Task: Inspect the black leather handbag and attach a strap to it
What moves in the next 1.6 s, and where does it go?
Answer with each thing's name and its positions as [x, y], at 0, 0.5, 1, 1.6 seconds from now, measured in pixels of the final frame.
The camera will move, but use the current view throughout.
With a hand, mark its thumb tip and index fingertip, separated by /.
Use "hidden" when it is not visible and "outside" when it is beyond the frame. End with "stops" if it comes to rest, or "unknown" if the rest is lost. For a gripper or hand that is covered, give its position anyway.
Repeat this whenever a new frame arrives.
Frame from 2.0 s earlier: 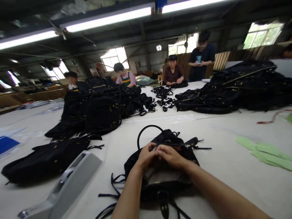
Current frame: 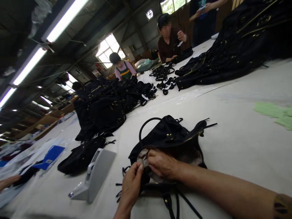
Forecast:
left hand: [142, 164]/[143, 172] [144, 166]/[144, 172] [147, 169]/[147, 172] [145, 172]/[146, 167]

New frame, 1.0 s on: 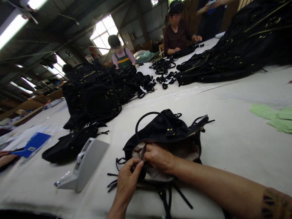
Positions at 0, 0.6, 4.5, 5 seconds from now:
black leather handbag: [164, 148] [162, 147] hidden [190, 135]
bundled black strap with metal clips: hidden hidden [146, 96] [130, 141]
left hand: [142, 161]/[141, 163] [140, 163]/[140, 159] [145, 100]/[143, 102] [129, 143]/[131, 139]

